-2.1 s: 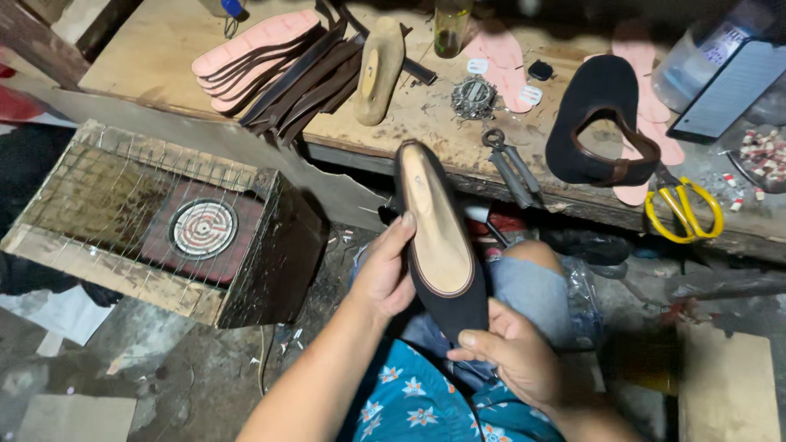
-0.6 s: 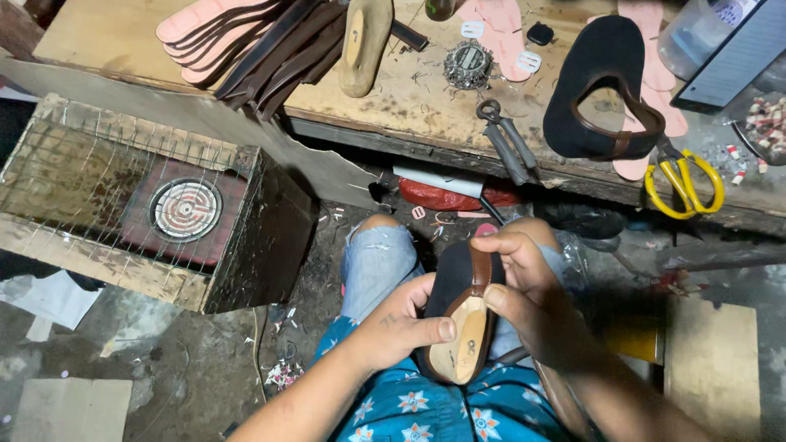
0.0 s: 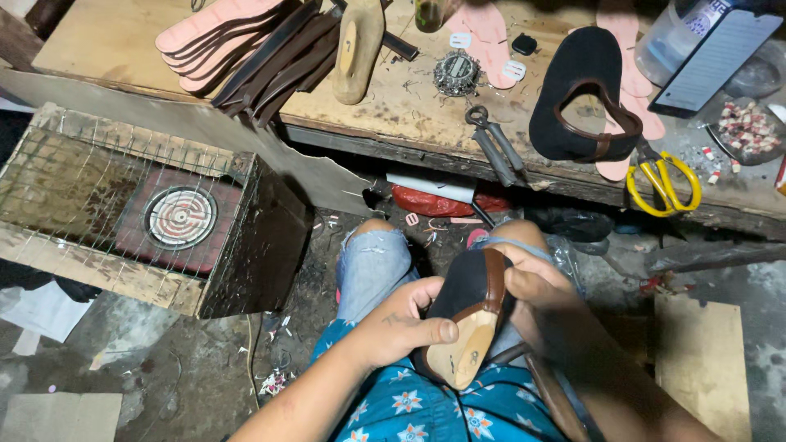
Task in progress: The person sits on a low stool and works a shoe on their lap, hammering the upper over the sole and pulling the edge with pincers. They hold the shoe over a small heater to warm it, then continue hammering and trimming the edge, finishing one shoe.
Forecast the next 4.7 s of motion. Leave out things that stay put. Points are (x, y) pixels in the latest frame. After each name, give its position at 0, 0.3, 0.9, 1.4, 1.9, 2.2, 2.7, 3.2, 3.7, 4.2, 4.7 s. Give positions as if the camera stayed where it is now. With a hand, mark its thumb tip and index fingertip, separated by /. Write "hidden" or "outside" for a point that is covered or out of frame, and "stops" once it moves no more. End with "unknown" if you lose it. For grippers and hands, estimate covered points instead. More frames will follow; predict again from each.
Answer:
black shoe with brown trim on a wooden last: (467, 314) (480, 328) (385, 285) (384, 304) (344, 301) (351, 287) (358, 301) (370, 327) (386, 331) (373, 308) (351, 328)
left hand: (457, 333)/(474, 310) (473, 348)/(486, 311) (372, 268)/(397, 255) (373, 293)/(357, 230) (340, 260)/(330, 209) (347, 248)/(339, 201) (363, 279)/(363, 222) (361, 320)/(379, 253) (394, 385)/(385, 266) (397, 354)/(384, 247) (366, 368)/(304, 272)
right hand: (514, 276)/(475, 262) (523, 277)/(495, 262) (399, 338)/(406, 289) (427, 266)/(403, 257) (371, 282)/(369, 256) (380, 264)/(376, 247) (380, 260)/(372, 244) (413, 300)/(407, 297) (429, 335)/(416, 320) (419, 351)/(401, 330) (411, 343)/(402, 329)

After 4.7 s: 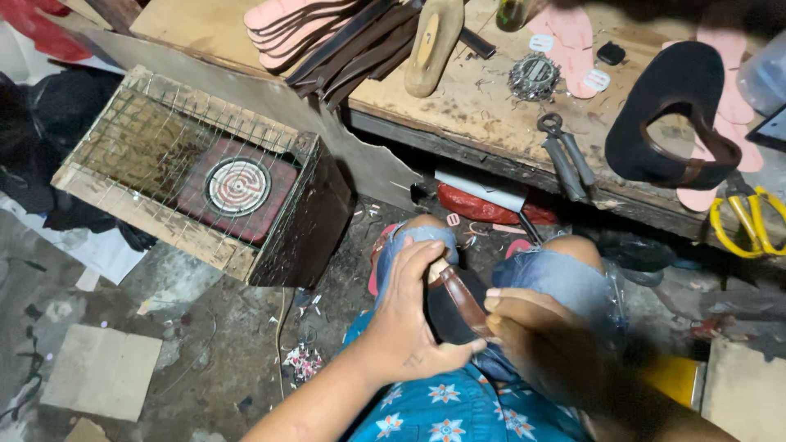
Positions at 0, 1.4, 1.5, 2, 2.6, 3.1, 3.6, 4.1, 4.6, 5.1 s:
black shoe with brown trim on a wooden last: (457, 304) (445, 315) (442, 302) (462, 322) (540, 385) (528, 384) (460, 284) (565, 395) (568, 362) (571, 334)
left hand: (471, 342)/(440, 247) (467, 336)/(451, 302) (462, 325)/(445, 281) (459, 335)/(475, 278) (538, 421)/(549, 359) (529, 394)/(543, 346) (460, 275)/(473, 242) (541, 421)/(562, 363) (661, 421)/(657, 384) (608, 393)/(607, 369)
right hand: (502, 330)/(498, 314) (486, 323)/(488, 321) (478, 303)/(479, 299) (518, 245)/(514, 246) (551, 361)/(552, 340) (497, 342)/(524, 326) (497, 330)/(488, 290) (591, 401)/(589, 347) (590, 399)/(585, 395) (552, 381)/(542, 381)

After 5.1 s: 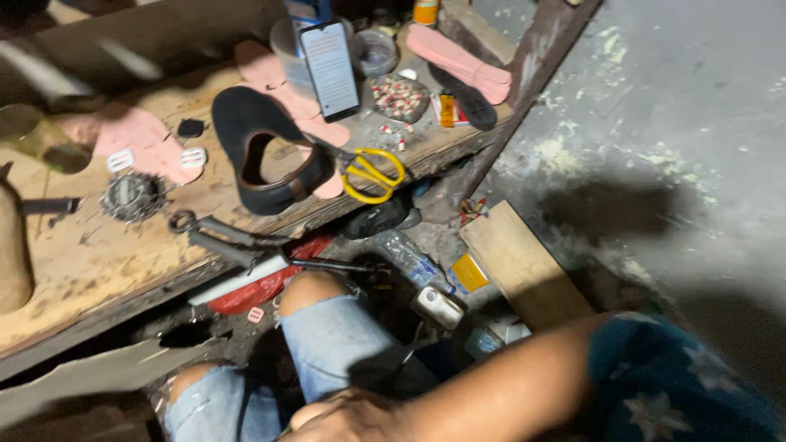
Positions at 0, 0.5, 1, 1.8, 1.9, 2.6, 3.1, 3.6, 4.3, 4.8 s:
black shoe with brown trim on a wooden last: outside (214, 417) (206, 436) outside outside outside outside outside outside outside
metal pincers with grey handles: (224, 237) (224, 237) (224, 237) (224, 237) (224, 237) (224, 237) (224, 237) (224, 237) (224, 237) (223, 220)
left hand: (345, 413)/(344, 383) (181, 420)/(207, 377) outside/(159, 406) outside/(235, 418) outside/(247, 424) outside/(181, 426) outside/(122, 392) (176, 437)/(113, 391) outside outside
right hand: outside (285, 382)/(262, 354) outside/(253, 394) (237, 424)/(207, 382) (263, 430)/(238, 383) outside/(208, 383) (202, 402)/(183, 410) (209, 403)/(189, 385) (165, 417)/(143, 407) (225, 256)/(221, 208)

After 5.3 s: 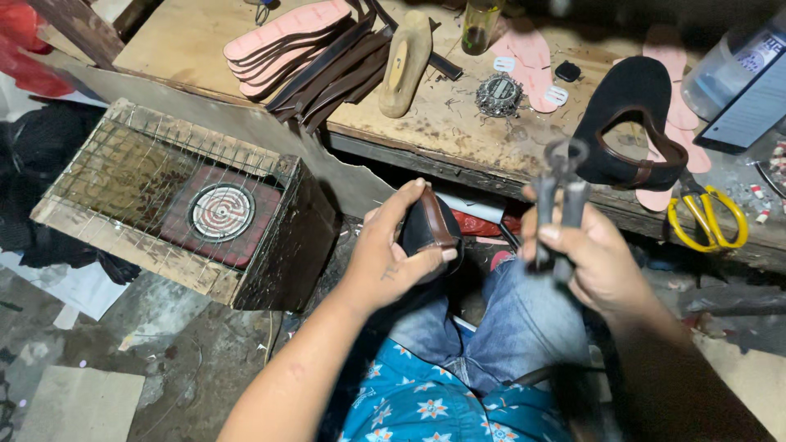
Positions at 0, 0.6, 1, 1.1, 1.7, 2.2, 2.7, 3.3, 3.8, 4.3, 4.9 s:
black shoe with brown trim on a wooden last: (430, 230) (468, 258) (484, 307) (484, 307) (480, 310) (481, 311) (466, 232) (423, 200) (428, 218) (436, 232) (422, 248)
metal pincers with grey handles: (559, 206) (517, 315) (547, 373) (551, 372) (558, 379) (562, 377) (518, 273) (449, 200) (457, 240) (519, 247) (485, 276)
left hand: (445, 257)/(418, 187) (477, 283)/(460, 214) (499, 337)/(505, 275) (502, 336)/(510, 277) (496, 349)/(514, 291) (501, 350)/(517, 296) (471, 265)/(477, 194) (424, 189)/(420, 139) (421, 206)/(438, 166) (424, 247)/(436, 195) (425, 269)/(418, 233)
right hand: (549, 232)/(529, 205) (517, 352)/(500, 326) (556, 417)/(549, 375) (555, 417)/(550, 372) (562, 423)/(562, 396) (566, 419)/(562, 394) (507, 298)/(513, 274) (437, 206)/(450, 198) (458, 252)/(442, 248) (490, 258)/(490, 237) (467, 283)/(466, 262)

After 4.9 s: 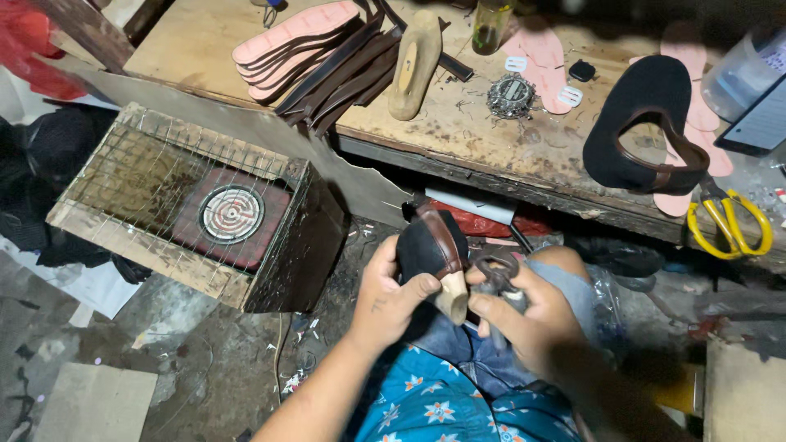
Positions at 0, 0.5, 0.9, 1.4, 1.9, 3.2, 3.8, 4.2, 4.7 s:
black shoe with brown trim on a wooden last: (435, 260) (473, 316) (492, 387) (476, 392) (489, 406) (463, 317) (461, 321) (448, 317) (465, 269)
metal pincers with grey handles: (501, 289) (536, 300) (552, 366) (532, 355) (537, 371) (515, 296) (522, 316) (504, 340) (526, 262)
left hand: (439, 283)/(431, 244) (464, 318)/(482, 292) (487, 439)/(492, 369) outside/(478, 359) outside/(495, 378) (446, 272)/(468, 268) (428, 284)/(445, 267) (443, 287)/(453, 236) (423, 250)/(413, 233)
right hand: (482, 296)/(480, 273) (508, 310)/(502, 275) (521, 433)/(520, 363) (516, 418)/(501, 368) (524, 436)/(527, 397) (489, 312)/(494, 263) (498, 315)/(493, 300) (484, 306)/(475, 301) (509, 278)/(518, 250)

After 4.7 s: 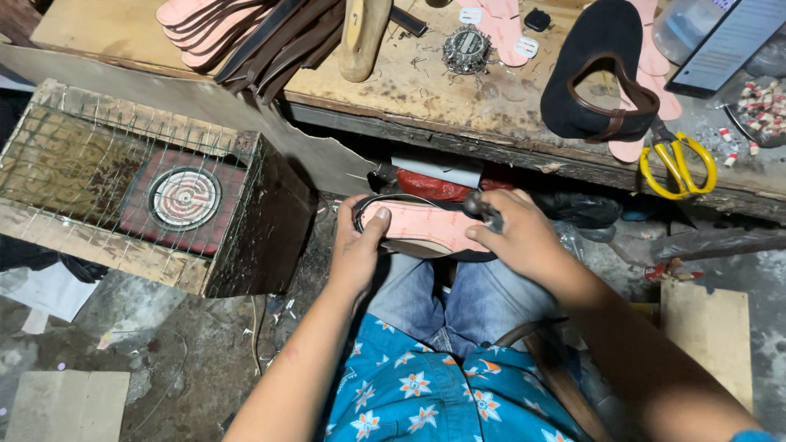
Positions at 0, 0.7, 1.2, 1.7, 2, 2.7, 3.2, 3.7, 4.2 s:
black shoe with brown trim on a wooden last: (427, 227) (451, 236) (449, 240) (443, 243) (441, 238) (456, 229) (458, 235) (467, 226) (468, 226)
metal pincers with grey handles: (486, 215) (476, 273) (442, 279) (430, 280) (427, 275) (465, 261) (469, 266) (473, 262) (489, 251)
left hand: (384, 212)/(373, 196) (397, 252)/(402, 223) (395, 272)/(413, 242) (391, 270)/(403, 239) (390, 268)/(396, 231) (421, 249)/(414, 214) (424, 257)/(414, 221) (450, 237)/(444, 202) (450, 246)/(441, 211)
right hand: (471, 232)/(478, 204) (473, 295)/(458, 266) (439, 300)/(431, 272) (435, 301)/(438, 288) (435, 292)/(440, 281) (482, 282)/(481, 269) (479, 287)/(485, 275) (473, 283)/(469, 265) (487, 267)/(489, 246)

